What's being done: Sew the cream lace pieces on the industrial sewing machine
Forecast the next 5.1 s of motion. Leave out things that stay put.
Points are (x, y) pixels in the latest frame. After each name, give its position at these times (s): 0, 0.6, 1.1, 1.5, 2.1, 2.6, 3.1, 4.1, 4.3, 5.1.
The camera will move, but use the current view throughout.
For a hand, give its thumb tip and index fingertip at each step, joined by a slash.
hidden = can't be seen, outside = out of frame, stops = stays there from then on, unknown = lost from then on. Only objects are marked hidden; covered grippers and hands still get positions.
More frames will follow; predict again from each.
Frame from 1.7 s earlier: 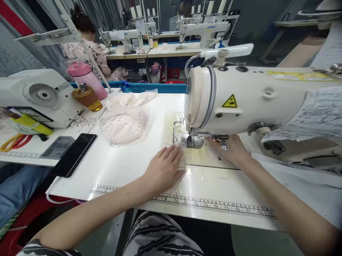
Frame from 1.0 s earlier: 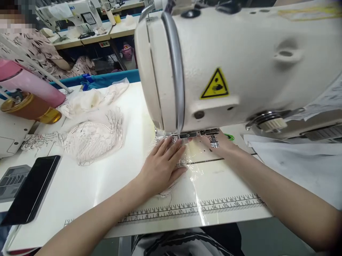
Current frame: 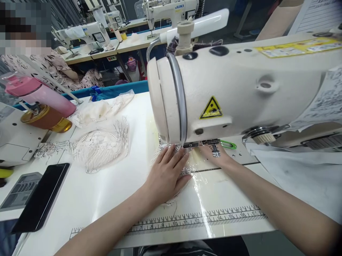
cream lace piece: (174, 165) (174, 164) (173, 169) (171, 167) (172, 160) (173, 160) (173, 159) (168, 156) (168, 153) (171, 151)
left hand: (190, 175)/(189, 154) (190, 175)/(188, 153) (189, 177)/(185, 162) (166, 207)/(175, 202) (171, 169)/(175, 172) (171, 170)/(180, 170) (169, 174)/(183, 164) (165, 171)/(174, 164) (164, 169)/(174, 161) (167, 162)/(177, 156)
right hand: (190, 138)/(189, 138) (193, 139)/(191, 140) (206, 126)/(207, 125) (210, 172)/(190, 168) (189, 174)/(187, 169) (191, 169)/(183, 170) (191, 166)/(183, 166) (184, 166)/(178, 167) (183, 165)/(177, 165) (191, 156)/(181, 157)

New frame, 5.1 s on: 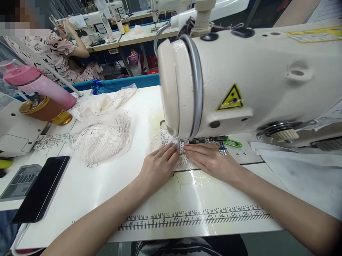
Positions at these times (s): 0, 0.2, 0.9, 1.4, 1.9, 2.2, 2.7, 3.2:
left hand: (169, 159)/(180, 153) (169, 158)/(181, 150) (173, 158)/(182, 155) (167, 155)/(177, 156) (176, 173)/(182, 166) (187, 190)/(193, 193) unknown
right hand: (194, 154)/(185, 154) (195, 152)/(186, 151) (195, 153)/(184, 146) (191, 153)/(182, 153) (195, 157)/(182, 154) (296, 201)/(282, 198) unknown

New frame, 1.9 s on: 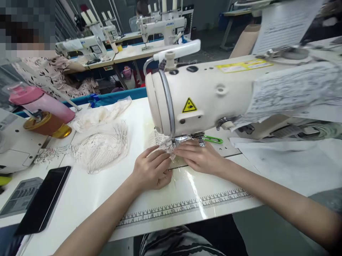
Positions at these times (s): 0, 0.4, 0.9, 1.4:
left hand: (170, 168)/(175, 162) (180, 180)/(184, 181) unknown
right hand: (185, 153)/(174, 151) (255, 175)/(249, 176) unknown

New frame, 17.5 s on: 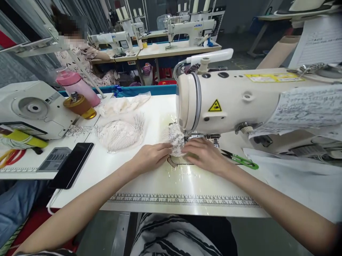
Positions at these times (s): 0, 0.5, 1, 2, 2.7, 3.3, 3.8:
left hand: (168, 153)/(171, 152) (178, 145)/(178, 148) (178, 144)/(182, 145) (178, 148)/(185, 145) (176, 149)/(185, 145) (177, 149)/(185, 144) (181, 150)/(187, 143)
right hand: (186, 155)/(182, 152) (186, 150)/(183, 148) (187, 149)/(185, 150) (188, 150)/(183, 153) (188, 150)/(183, 153) (191, 149)/(186, 151) (196, 143)/(193, 146)

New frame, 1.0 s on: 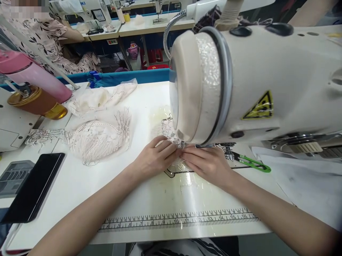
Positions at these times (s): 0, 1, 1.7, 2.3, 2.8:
left hand: (174, 151)/(179, 151) (174, 155)/(183, 149) (172, 156)/(183, 149) (173, 156)/(183, 148) (178, 156)/(185, 147)
right hand: (185, 156)/(183, 157) (187, 157)/(180, 161) (187, 158)/(182, 161) (191, 156)/(185, 157) (197, 149)/(193, 152)

